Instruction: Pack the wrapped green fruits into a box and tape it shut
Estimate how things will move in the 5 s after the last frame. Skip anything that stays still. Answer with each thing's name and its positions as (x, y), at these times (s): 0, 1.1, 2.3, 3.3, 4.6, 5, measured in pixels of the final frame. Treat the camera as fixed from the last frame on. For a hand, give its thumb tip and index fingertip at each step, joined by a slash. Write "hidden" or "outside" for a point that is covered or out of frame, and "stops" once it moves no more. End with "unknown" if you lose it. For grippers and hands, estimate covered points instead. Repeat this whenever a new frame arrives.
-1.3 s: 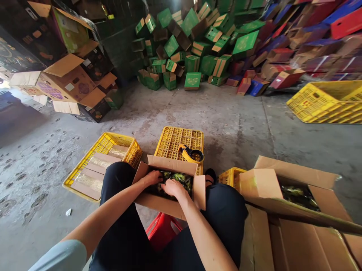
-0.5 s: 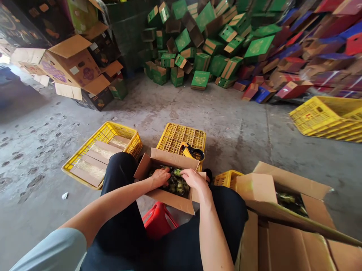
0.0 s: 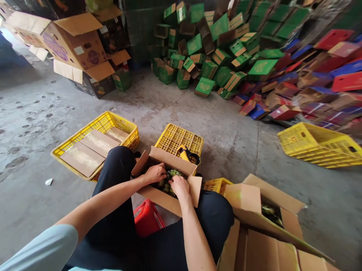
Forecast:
left hand: (166, 175)/(164, 177) (163, 176)/(163, 178) (165, 175)/(166, 174) (172, 187)/(174, 187) (171, 189)/(172, 189) (170, 187)/(171, 187)
right hand: (172, 181)/(173, 179) (167, 191)/(166, 184) unknown

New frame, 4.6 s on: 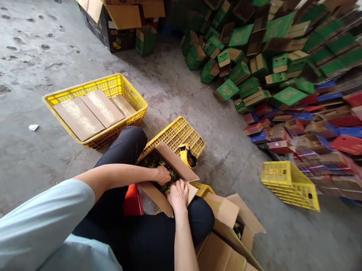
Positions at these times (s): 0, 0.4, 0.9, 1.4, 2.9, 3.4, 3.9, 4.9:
plastic-wrapped bunch of green fruit: hidden hidden hidden hidden hidden hidden (167, 175) (160, 161)
layer of wrapped green fruits: (159, 169) (160, 169) (162, 171) (162, 177) (160, 174) (160, 177) (158, 176) hidden
left hand: (164, 182)/(164, 182) (164, 181)/(164, 180) (163, 180)/(165, 181) (163, 165)/(164, 164) (163, 162)/(162, 161) (161, 166)/(160, 164) (159, 165)/(158, 166) unknown
right hand: (171, 190)/(171, 188) (169, 188)/(170, 186) (169, 187)/(169, 186) (174, 180)/(174, 172) (167, 170)/(165, 166) (167, 169)/(165, 164) (169, 180)/(171, 170) (156, 155)/(156, 155)

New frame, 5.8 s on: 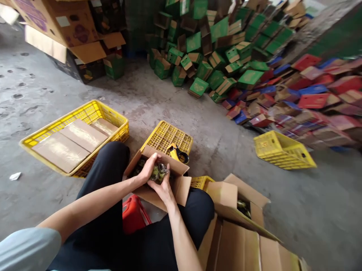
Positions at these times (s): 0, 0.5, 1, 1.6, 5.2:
plastic-wrapped bunch of green fruit: (159, 172) (228, 182) hidden hidden hidden
layer of wrapped green fruits: (144, 169) (154, 173) (154, 176) (154, 172) (155, 172)
left hand: (157, 153)/(162, 158) (165, 191)/(168, 183) (150, 211)/(166, 197) (138, 157)/(141, 148) (150, 164)/(156, 162)
right hand: (151, 179)/(166, 162) (223, 185)/(228, 183) (214, 188)/(217, 184) (189, 171)/(193, 160) (164, 174)/(159, 167)

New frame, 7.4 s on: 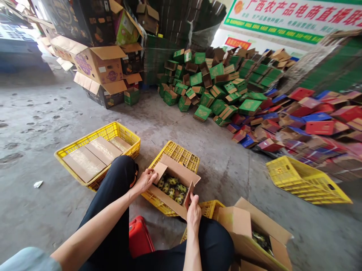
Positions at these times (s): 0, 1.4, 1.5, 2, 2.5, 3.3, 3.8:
left hand: (156, 173)/(156, 181) (154, 177)/(156, 178) (152, 177)/(156, 178) (151, 178)/(158, 176) (152, 179)/(158, 177) (157, 170)/(156, 177) (155, 167)/(156, 174)
right hand: (197, 195)/(189, 193) (195, 199)/(195, 194) (195, 199)/(195, 194) (181, 195)/(188, 191) (180, 197)/(183, 194) (187, 216)/(183, 196) (186, 214)/(183, 196)

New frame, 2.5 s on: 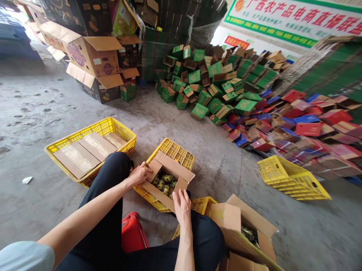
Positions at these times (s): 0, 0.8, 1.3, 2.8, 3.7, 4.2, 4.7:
layer of wrapped green fruits: (165, 183) (165, 182) (165, 182) (168, 176) stops
left hand: (147, 175)/(153, 174) (152, 167)/(151, 173) (151, 164)/(152, 170) (152, 170)/(151, 163) (153, 171)/(150, 168) (150, 170)/(150, 160) (150, 170)/(151, 160)
right hand: (175, 193)/(178, 190) (180, 212)/(178, 193) (180, 209)/(178, 192) (179, 199)/(180, 190) (184, 193)/(183, 191) (184, 191)/(185, 190) (183, 190)/(185, 192)

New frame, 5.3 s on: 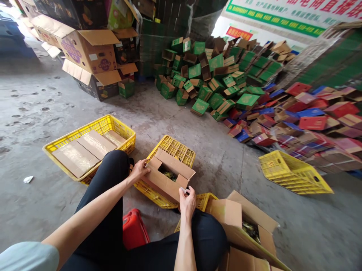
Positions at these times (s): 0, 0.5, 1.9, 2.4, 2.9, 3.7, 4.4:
left hand: (149, 169)/(149, 161) (149, 170)/(150, 165) (149, 169)/(149, 161) (149, 169)/(151, 159) (151, 163)/(153, 163) (152, 162)/(152, 164) (148, 166)/(151, 163)

